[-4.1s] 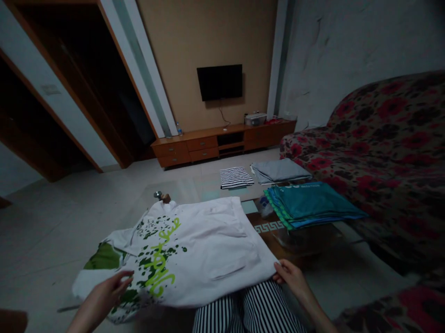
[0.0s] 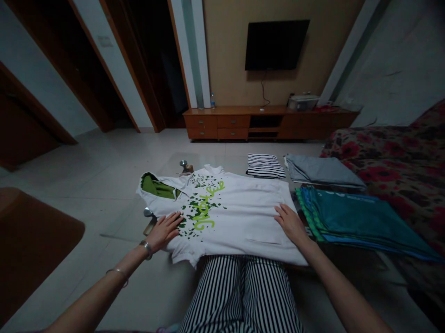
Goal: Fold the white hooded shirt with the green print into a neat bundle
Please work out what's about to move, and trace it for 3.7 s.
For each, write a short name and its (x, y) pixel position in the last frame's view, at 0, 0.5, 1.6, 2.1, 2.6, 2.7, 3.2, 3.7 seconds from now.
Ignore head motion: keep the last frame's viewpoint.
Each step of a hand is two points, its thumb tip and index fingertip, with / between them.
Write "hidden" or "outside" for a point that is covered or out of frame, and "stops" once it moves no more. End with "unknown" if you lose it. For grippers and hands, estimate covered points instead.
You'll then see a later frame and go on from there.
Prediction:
white hooded shirt with green print: (222, 217) (221, 217) (213, 238) (212, 225) (225, 216) (230, 217) stops
left hand: (177, 232)/(183, 221) (161, 245)/(178, 236) unknown
right hand: (277, 218)/(275, 210) (304, 270)/(291, 254) (327, 299)/(319, 296) (314, 229)/(308, 228) (289, 203)/(287, 206) stops

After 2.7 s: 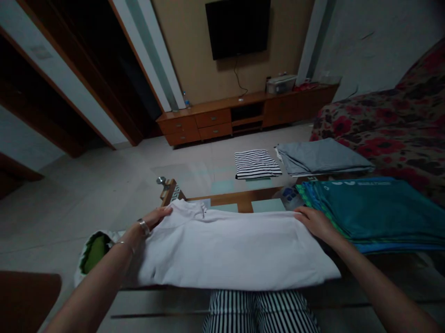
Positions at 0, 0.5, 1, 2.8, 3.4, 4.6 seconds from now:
white hooded shirt with green print: (226, 248) (230, 248) (231, 248) (217, 227) (216, 231) (208, 251)
left hand: (173, 211)/(176, 212) (201, 211)/(206, 214) (204, 215)/(207, 215) unknown
right hand: (295, 214)/(293, 216) (293, 216)/(294, 215) (297, 217)/(297, 217) (294, 190)/(287, 186) (275, 211)/(275, 199) (174, 224)/(171, 209)

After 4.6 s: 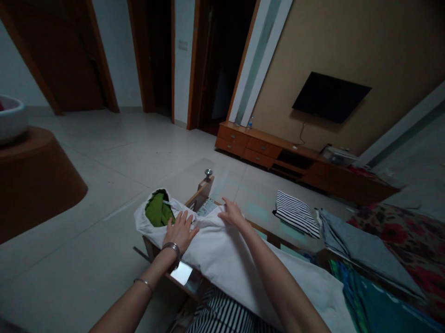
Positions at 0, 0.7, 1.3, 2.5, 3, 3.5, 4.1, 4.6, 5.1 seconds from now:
left hand: (197, 227)/(193, 217) (197, 227)/(195, 218) (195, 227)/(191, 218) (189, 227)/(183, 219) (218, 209)/(216, 207) (216, 208)/(214, 207) (216, 225)/(212, 228) (211, 212)/(211, 212) (213, 213)/(211, 211)
right hand: (221, 213)/(223, 200) (234, 209)/(231, 209) (230, 206)/(230, 205) (240, 215)/(241, 216) (240, 221)/(238, 219) (244, 217)/(246, 216) (244, 219)/(244, 218) (246, 218)/(245, 217) (242, 215)/(242, 214)

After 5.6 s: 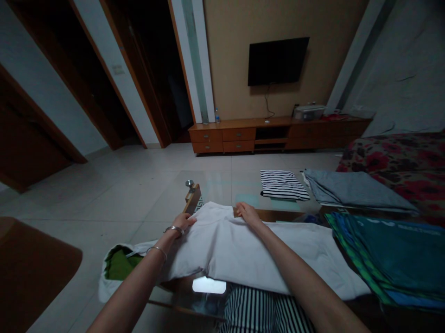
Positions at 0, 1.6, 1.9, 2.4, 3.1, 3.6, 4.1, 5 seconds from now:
white hooded shirt with green print: (233, 252) (238, 246) (234, 244) (234, 246) (241, 261) (235, 262) (224, 266) (215, 267)
right hand: (237, 206)/(235, 208) (286, 228)/(281, 225) (300, 239)/(298, 230) (309, 232)/(307, 225) (300, 287)/(291, 272) (279, 271)/(274, 265) (108, 304)/(111, 294) (115, 280)/(122, 283)

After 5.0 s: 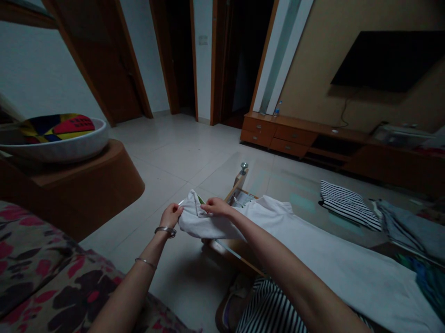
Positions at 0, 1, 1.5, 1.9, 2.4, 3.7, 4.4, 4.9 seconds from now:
white hooded shirt with green print: (285, 236) (285, 236) (288, 237) (318, 251) (343, 263) (337, 260) (333, 256) (341, 260)
right hand: (203, 208)/(206, 213) (229, 208)/(228, 208) (209, 227)/(208, 213) (265, 216)/(262, 207) (342, 257)/(328, 246) (305, 244)/(305, 231) unknown

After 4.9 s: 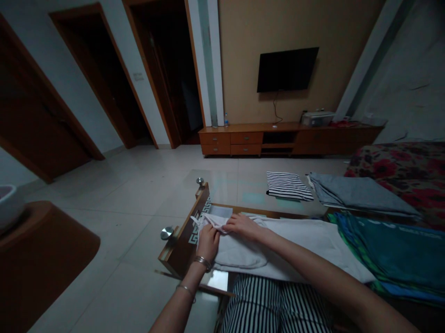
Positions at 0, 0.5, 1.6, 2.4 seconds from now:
white hooded shirt with green print: (278, 248) (280, 248) (275, 246) (267, 243)
left hand: (216, 231)/(218, 231) (205, 218)/(205, 218) (224, 234)/(227, 226) (253, 234)/(248, 221)
right hand: (231, 230)/(224, 230) (224, 239)/(222, 224) (228, 237)/(230, 231) unknown

